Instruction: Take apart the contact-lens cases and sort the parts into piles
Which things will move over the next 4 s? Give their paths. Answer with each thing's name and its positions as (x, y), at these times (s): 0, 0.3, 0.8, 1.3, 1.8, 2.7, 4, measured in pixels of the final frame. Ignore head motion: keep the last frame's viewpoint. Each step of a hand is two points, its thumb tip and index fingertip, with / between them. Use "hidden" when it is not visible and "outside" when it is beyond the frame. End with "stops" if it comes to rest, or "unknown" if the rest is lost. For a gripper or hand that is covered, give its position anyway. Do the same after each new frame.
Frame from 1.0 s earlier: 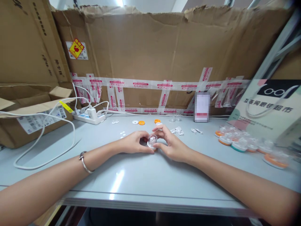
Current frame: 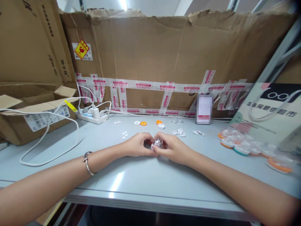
clear plastic case cup: (158, 142) (162, 132) (183, 121) stops
white lens holder stem: hidden (156, 145) (155, 143) (155, 143) (156, 143) (153, 128) (162, 131)
left hand: (158, 156)/(154, 149) (157, 157)/(155, 146) (156, 156)/(155, 147) (155, 155)/(158, 145) (158, 146)/(159, 143) (156, 134)/(159, 129) (162, 133)/(168, 128)
right hand: (154, 148)/(156, 146) (162, 135)/(160, 128) (182, 123)/(183, 119) (182, 115)/(183, 110) (156, 153)/(156, 147) (157, 152)/(154, 146) (169, 129)/(161, 126)

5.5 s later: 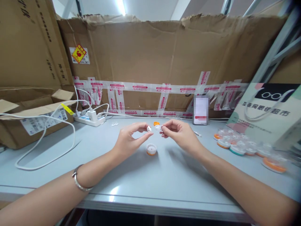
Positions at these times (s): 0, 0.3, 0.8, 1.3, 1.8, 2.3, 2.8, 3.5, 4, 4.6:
white lens holder stem: (149, 129) (147, 128) (152, 127) (150, 135) (154, 132) (152, 131) (149, 130) (148, 138) (195, 130) (198, 134)
white lens basket cover: (160, 129) (175, 130) hidden hidden hidden hidden hidden hidden hidden hidden
white lens basket cover: hidden (147, 126) (157, 128) hidden hidden hidden (158, 130) hidden hidden hidden
left hand: (152, 134)/(152, 129) (149, 130)/(152, 127) (151, 130)/(150, 128) (152, 137)/(153, 133) (151, 137)/(154, 133) (152, 140)/(154, 135) (152, 134)/(155, 128) (155, 139)/(156, 133) (159, 155)/(155, 138) (155, 156)/(150, 148)
right hand: (163, 127)/(164, 128) (175, 128)/(176, 129) (163, 126)/(160, 128) (153, 132)/(151, 133) (156, 133)/(152, 132) (156, 133)/(154, 134) (162, 129)/(161, 131) (156, 133)/(153, 135) (193, 128)/(194, 129) (159, 143)/(161, 137)

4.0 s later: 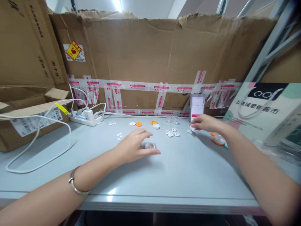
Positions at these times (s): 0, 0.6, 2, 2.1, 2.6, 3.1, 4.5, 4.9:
white round case cap: (150, 146) (151, 147) (154, 127) stops
left hand: (158, 153)/(154, 137) (154, 154)/(149, 147) (150, 154)/(152, 148) (150, 154)/(152, 147) (148, 150)/(149, 149) (146, 149)/(148, 153) (143, 143)/(142, 139) (151, 151)/(148, 147)
right hand: (191, 126)/(191, 127) (158, 141)/(160, 135) (159, 127)/(161, 126) (158, 127)/(160, 124) (147, 155)/(149, 149) (147, 155)/(148, 152) (149, 154)/(146, 144) (152, 149)/(149, 149)

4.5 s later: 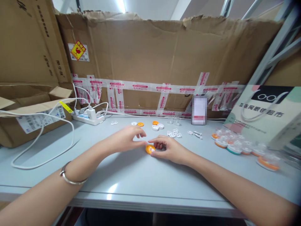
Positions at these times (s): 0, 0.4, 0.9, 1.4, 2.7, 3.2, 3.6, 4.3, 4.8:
orange round lid: (150, 149) (149, 146) (151, 146) (152, 146) (152, 142) (152, 142) (151, 141) (151, 142) (154, 142)
tiny white gear: hidden hidden hidden hidden (152, 134) (120, 138) (124, 138) hidden hidden
left hand: (146, 143)/(144, 139) (154, 151)/(150, 147) (155, 151)/(151, 148) (154, 150)/(151, 148) (154, 135)/(153, 136) (118, 139)/(118, 141) (125, 137)/(122, 137) (151, 141)/(147, 141) (152, 140)/(148, 141)
right hand: (152, 154)/(148, 144) (154, 149)/(151, 149) (154, 148)/(154, 148) (157, 149)/(156, 149) (154, 135)/(153, 134) (155, 136)/(155, 135) (153, 147)/(151, 139) stops

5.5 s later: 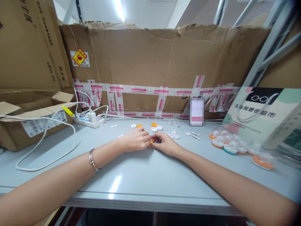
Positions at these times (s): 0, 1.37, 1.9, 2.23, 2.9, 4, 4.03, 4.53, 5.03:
orange round lid: (151, 142) (139, 130) stops
white gear with shaft: hidden (147, 142) (147, 142) (149, 142) (145, 144) (116, 126) stops
orange and white lens case: (218, 144) (218, 144) (218, 144) (218, 144) hidden (142, 145) (143, 145) (145, 146) (147, 145)
clear plastic case cup: (220, 139) (220, 139) hidden hidden hidden (143, 140) (143, 140) (147, 141) (148, 140)
left hand: (148, 142)/(145, 143) (102, 133)/(104, 135) (116, 132)/(115, 134) (144, 145)/(152, 141) (140, 142)/(145, 146) (114, 126)/(117, 125) (114, 126)/(117, 125) (125, 123)/(126, 123) (149, 155)/(143, 145)
right hand: (149, 146)/(149, 142) (137, 132)/(139, 129) (155, 123)/(156, 122) (203, 125)/(204, 126) unknown

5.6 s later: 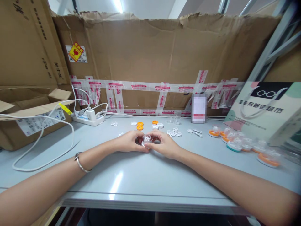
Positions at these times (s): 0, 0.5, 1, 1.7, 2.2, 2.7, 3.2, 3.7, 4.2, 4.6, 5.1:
orange and white lens case: (146, 144) (146, 144) (145, 143) (148, 142) (149, 140) (149, 142) (149, 144) (152, 141) (151, 145) (151, 144) (148, 143)
clear plastic case cup: (147, 139) (147, 139) (146, 139) (148, 137) (150, 136) (149, 138) (150, 138) (153, 137) (153, 138) (173, 113) (187, 114)
right hand: (146, 145)/(144, 140) (146, 144)/(146, 128) (145, 147)/(145, 129) (146, 144)/(148, 129) (147, 142)/(149, 135) (146, 145)/(149, 130) (151, 142)/(149, 130) (146, 145)/(153, 135) (151, 143)/(150, 139) (172, 114)/(172, 111) (184, 114)/(185, 113)

